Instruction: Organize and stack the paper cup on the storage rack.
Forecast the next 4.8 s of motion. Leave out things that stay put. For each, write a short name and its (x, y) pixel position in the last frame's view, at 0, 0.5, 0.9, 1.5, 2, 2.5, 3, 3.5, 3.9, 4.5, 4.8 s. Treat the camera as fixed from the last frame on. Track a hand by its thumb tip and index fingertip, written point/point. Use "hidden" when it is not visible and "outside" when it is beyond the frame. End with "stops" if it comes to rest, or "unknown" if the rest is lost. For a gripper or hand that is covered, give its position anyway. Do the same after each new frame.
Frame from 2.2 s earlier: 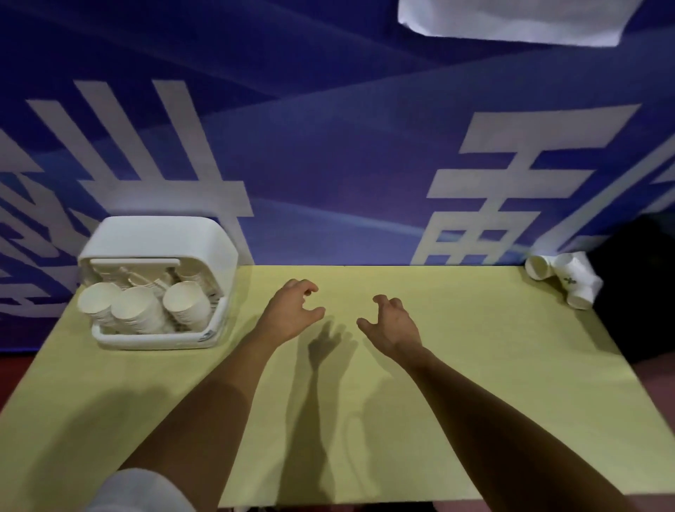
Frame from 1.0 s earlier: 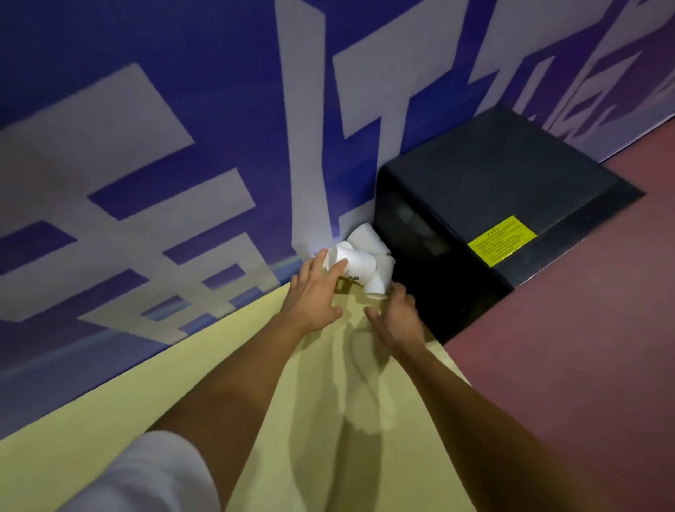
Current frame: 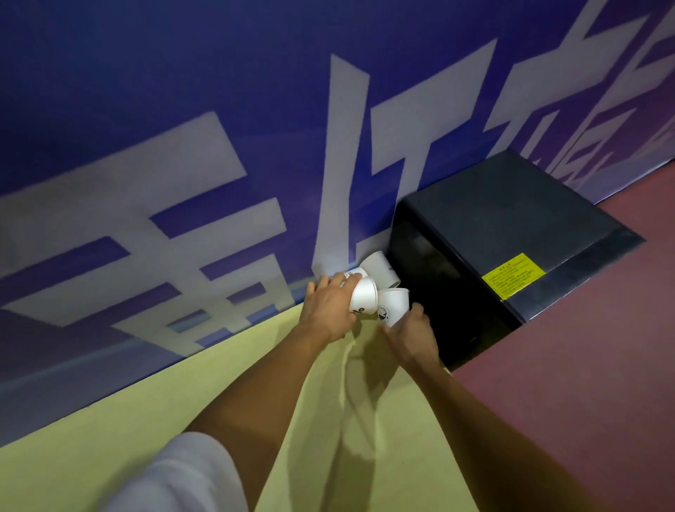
white paper cup with dark print: (361, 296) (158, 403) outside outside outside outside outside outside outside outside outside
white paper cup with blue logo: (392, 305) (220, 370) (41, 498) outside outside outside outside outside stops
left hand: (351, 311)/(357, 271) (161, 427)/(139, 384) outside outside outside outside outside outside outside outside outside
right hand: (379, 323)/(408, 312) (203, 413)/(229, 367) outside/(42, 468) outside outside outside outside outside outside outside outside

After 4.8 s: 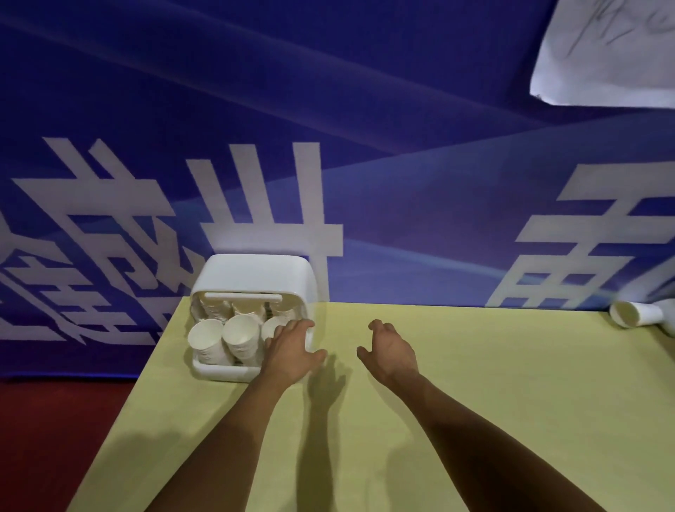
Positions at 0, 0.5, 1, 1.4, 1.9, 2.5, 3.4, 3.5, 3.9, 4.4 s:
white paper cup with smiley print: (635, 315) (635, 315) (635, 315) (635, 315) (636, 315) (629, 325) (531, 309) (502, 313) (399, 331) (284, 307)
white paper cup: (668, 315) (668, 315) (668, 315) (668, 315) (672, 313) (670, 325) (576, 305) (548, 308) (438, 327) (323, 306)
left hand: (325, 350)/(313, 323) (443, 348)/(428, 322) (567, 348)/(543, 323) (636, 346)/(610, 316) (657, 330)/(637, 298) (650, 329)/(636, 307) (562, 328)/(538, 301) (530, 331)/(508, 304) (418, 349)/(401, 317) (297, 316)/(277, 289)
right hand: (361, 345)/(372, 328) (486, 357)/(501, 341) (611, 352)/(622, 341) (673, 345)/outside (669, 333)/outside outside (578, 332)/(583, 298) (551, 336)/(555, 301) (433, 339)/(447, 322) (315, 324)/(331, 301)

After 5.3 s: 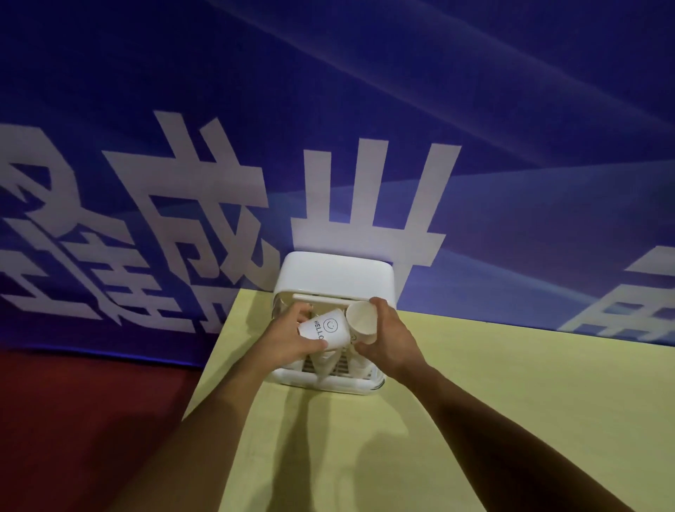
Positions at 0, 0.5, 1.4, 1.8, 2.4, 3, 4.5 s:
white paper cup with smiley print: (326, 330) (308, 316) (289, 324) (290, 337) (293, 326) (295, 327) (298, 321)
white paper cup: (363, 322) (366, 329) (361, 338) (361, 340) (358, 330) stops
left hand: (327, 347)/(313, 311) (314, 342)/(298, 304) (298, 348)/(275, 310) (300, 359)/(280, 319) (308, 345)/(285, 316) (310, 344)/(286, 321) (311, 321)/(284, 289)
right hand: (356, 343)/(368, 302) (362, 346)/(375, 305) (357, 355)/(381, 322) (361, 352)/(382, 331) (351, 347)/(376, 325) (332, 353)/(342, 348) (351, 311)/(360, 296)

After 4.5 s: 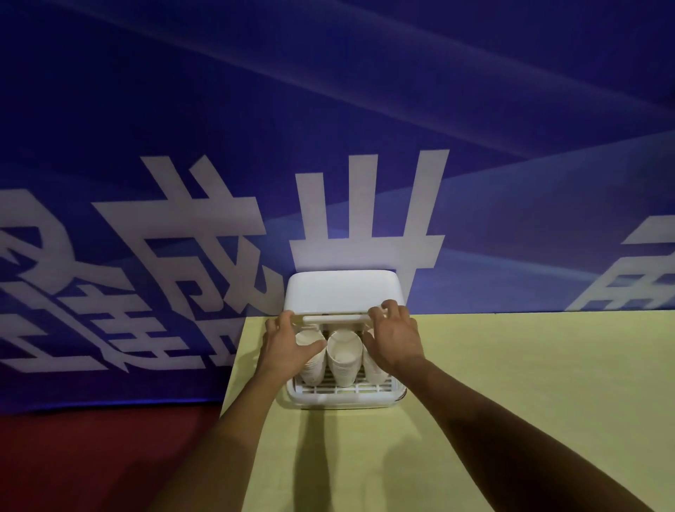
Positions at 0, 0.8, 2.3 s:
clear rack lid with white handle: (336, 318) (344, 339) (345, 356)
left hand: (326, 342)/(293, 313) (322, 336)/(310, 319) (321, 345)/(316, 323)
right hand: (364, 326)/(371, 309) (371, 348)/(371, 341) (366, 360)/(364, 335)

